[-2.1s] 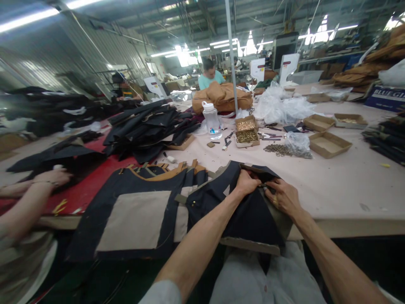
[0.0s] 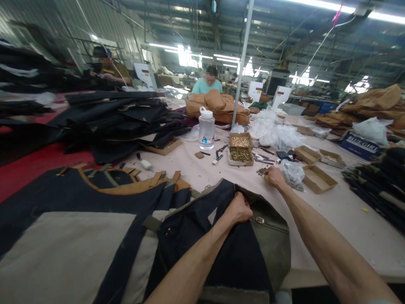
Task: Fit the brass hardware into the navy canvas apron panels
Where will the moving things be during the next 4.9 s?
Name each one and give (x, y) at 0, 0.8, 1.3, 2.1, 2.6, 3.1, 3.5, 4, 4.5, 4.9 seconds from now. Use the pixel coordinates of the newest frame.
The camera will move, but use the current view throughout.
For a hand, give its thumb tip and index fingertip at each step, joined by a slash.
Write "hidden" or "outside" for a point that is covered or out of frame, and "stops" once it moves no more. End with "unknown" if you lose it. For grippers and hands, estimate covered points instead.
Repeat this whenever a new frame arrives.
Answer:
navy canvas apron panel with olive lining: (227, 241) (232, 247) (232, 246) (233, 242) (232, 239) (232, 246) (233, 246) (260, 247) (277, 233) (272, 199)
small brass fastener: hidden (274, 195) (258, 219) (259, 213) (259, 210) (258, 219) hidden hidden hidden hidden
left hand: (248, 215)/(248, 209) (252, 216)/(251, 212) (252, 216)/(252, 213) (253, 210)/(252, 207) (255, 212)/(252, 209) (253, 214)/(253, 212) (256, 218)/(256, 217) (251, 196)/(239, 170) (260, 134)/(243, 141) (309, 107)/(273, 125)
right hand: (267, 177)/(264, 175) (274, 196)/(273, 198) (263, 224)/(260, 224) (260, 219)/(261, 218) (261, 217)/(262, 215) (263, 227)/(259, 222) (285, 223)/(287, 212) (299, 188)/(290, 180) (296, 173)/(299, 161) (290, 188)/(287, 188)

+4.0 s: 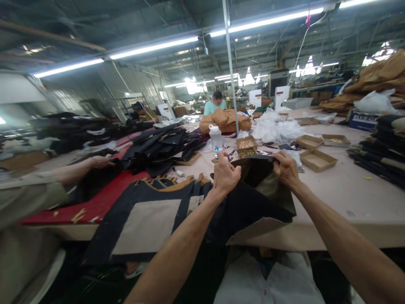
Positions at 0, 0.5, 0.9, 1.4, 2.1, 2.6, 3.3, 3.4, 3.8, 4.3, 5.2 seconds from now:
navy canvas apron panel with olive lining: (252, 198) (253, 183) (248, 166) (252, 184) (253, 186) (257, 188) (253, 191) (253, 191) (253, 191) (252, 192) (243, 195)
left hand: (239, 168)/(231, 156) (228, 133)/(224, 138) (224, 122)/(221, 129) (237, 197)/(233, 198) (272, 212)/(277, 206) (270, 203)/(265, 202) (263, 211)/(264, 208) (264, 212)/(265, 209) (264, 209)/(262, 208) (265, 208)/(263, 208) (261, 207)/(260, 202)
right hand: (276, 161)/(270, 158) (262, 150)/(265, 142) (271, 163)/(272, 165) (266, 156)/(264, 154) (261, 162)/(255, 160) (279, 205)/(275, 195) (275, 214)/(272, 213) (274, 214)/(273, 214) (274, 210)/(275, 214) (273, 211)/(275, 215) (280, 180)/(278, 180)

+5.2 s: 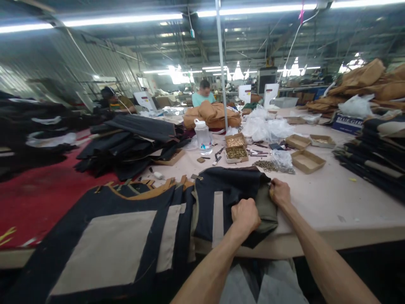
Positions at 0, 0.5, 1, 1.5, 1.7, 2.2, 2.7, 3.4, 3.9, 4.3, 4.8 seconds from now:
small brass fastener: hidden hidden hidden hidden (259, 166) (259, 211) (257, 214) (257, 215) (255, 212) (257, 216) hidden
left hand: (254, 219)/(252, 214) (252, 217)/(255, 218) (252, 217)/(255, 218) (252, 219)/(255, 217) (253, 219)/(256, 216) (253, 221)/(257, 210) (253, 222)/(257, 211) (247, 219)/(252, 211) (244, 214)/(250, 207) (248, 217)/(254, 209) (246, 215)/(252, 208)
right hand: (272, 186)/(270, 185) (268, 167)/(264, 165) (262, 166)/(261, 166) (260, 165)/(260, 164) (261, 161)/(263, 163) (264, 217)/(265, 218) (262, 218)/(264, 221) (259, 216)/(260, 215) (258, 212)/(259, 206) (263, 220)/(259, 218) (275, 181)/(274, 179)

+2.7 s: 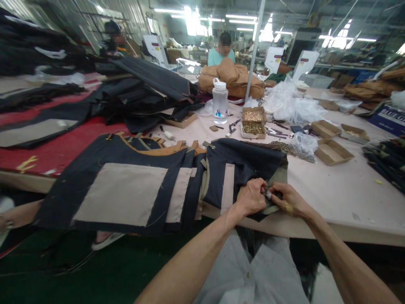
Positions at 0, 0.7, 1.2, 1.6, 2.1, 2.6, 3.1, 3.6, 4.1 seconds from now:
small brass fastener: hidden hidden hidden hidden hidden hidden hidden (287, 162) (267, 187)
left hand: (261, 197)/(266, 188) (255, 194)/(262, 187) (252, 188)/(260, 183) (257, 192)/(264, 186) (254, 190)/(263, 185) (254, 189)/(261, 184) (254, 190)/(261, 186) (257, 189)/(263, 184) (267, 187)/(266, 188)
right hand: (271, 196)/(272, 199) (267, 193)/(267, 193) (266, 189)/(268, 184) (272, 198)/(267, 195) (289, 164)/(288, 162) (284, 152)/(286, 152) (281, 150)/(284, 149) (290, 163)/(288, 163) (271, 191)/(270, 189)

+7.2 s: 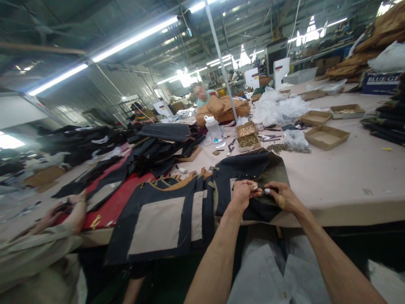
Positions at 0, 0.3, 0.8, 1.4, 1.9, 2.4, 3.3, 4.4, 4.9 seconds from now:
small brass fastener: (264, 189) (264, 189) (269, 186) (271, 192) stops
left hand: (259, 186)/(256, 186) (262, 188)/(260, 188) (265, 191)/(265, 192) (267, 194)/(268, 193) stops
right hand: (268, 191)/(264, 190) (269, 192)/(264, 191) (272, 187)/(270, 186) (277, 195)/(274, 192) (277, 197)/(274, 193) (278, 197)/(275, 192) (277, 197)/(272, 193) stops

